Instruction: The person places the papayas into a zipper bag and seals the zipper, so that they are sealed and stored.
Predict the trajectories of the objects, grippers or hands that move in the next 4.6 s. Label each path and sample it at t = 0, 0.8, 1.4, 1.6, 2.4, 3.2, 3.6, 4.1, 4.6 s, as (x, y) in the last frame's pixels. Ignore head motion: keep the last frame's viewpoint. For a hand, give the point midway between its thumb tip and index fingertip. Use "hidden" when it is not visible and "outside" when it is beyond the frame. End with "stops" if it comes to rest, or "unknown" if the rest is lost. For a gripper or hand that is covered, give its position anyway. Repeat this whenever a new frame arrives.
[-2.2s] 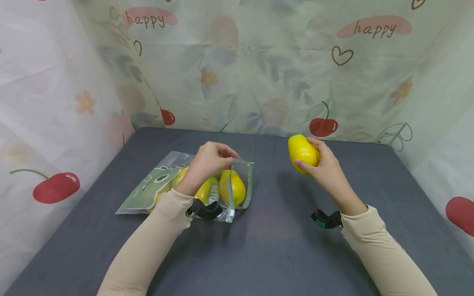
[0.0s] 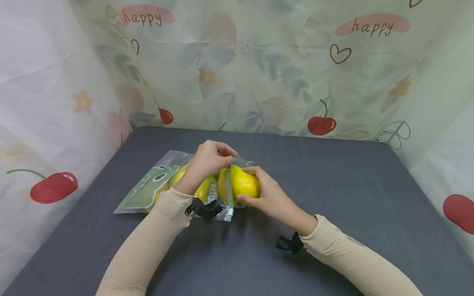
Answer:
yellow papaya: (242, 183) (234, 185) (229, 183) (228, 182) (226, 181) (223, 180) (217, 180) stops
right hand: (240, 182) (236, 182) (234, 182) (234, 181) (234, 187) (234, 190) (237, 188) (236, 200) (230, 212)

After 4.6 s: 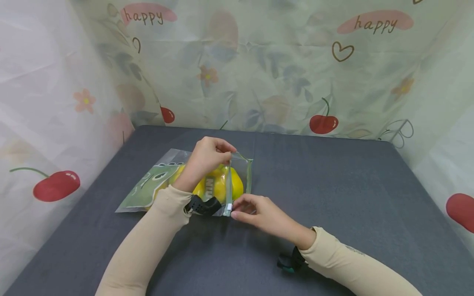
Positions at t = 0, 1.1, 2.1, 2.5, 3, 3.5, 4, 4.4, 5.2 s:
left hand: (234, 154) (234, 157) (227, 235) (227, 222) (225, 209) (226, 210) (227, 210) (229, 211) (232, 213)
right hand: (231, 210) (231, 208) (230, 208) (230, 208) (230, 208) (229, 209) (230, 203) (232, 193) (239, 177)

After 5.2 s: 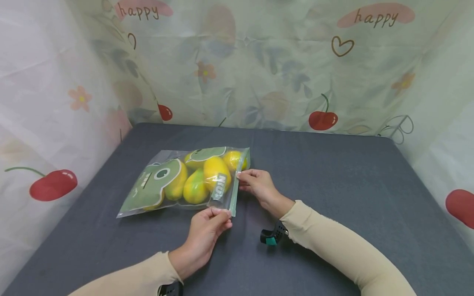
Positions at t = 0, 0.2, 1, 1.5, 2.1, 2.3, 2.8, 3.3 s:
yellow papaya: (217, 174) (217, 174) (223, 176) (224, 177) (229, 183) stops
clear zipper bag with green dinosaur print: (190, 180) (191, 180) (196, 178) (197, 178) (200, 181) stops
left hand: (231, 211) (231, 210) (235, 213) (237, 215) (246, 225) (249, 235) (191, 148) (149, 136)
right hand: (237, 175) (238, 172) (250, 156) (253, 148) (255, 147) (255, 147) (255, 156) (253, 167)

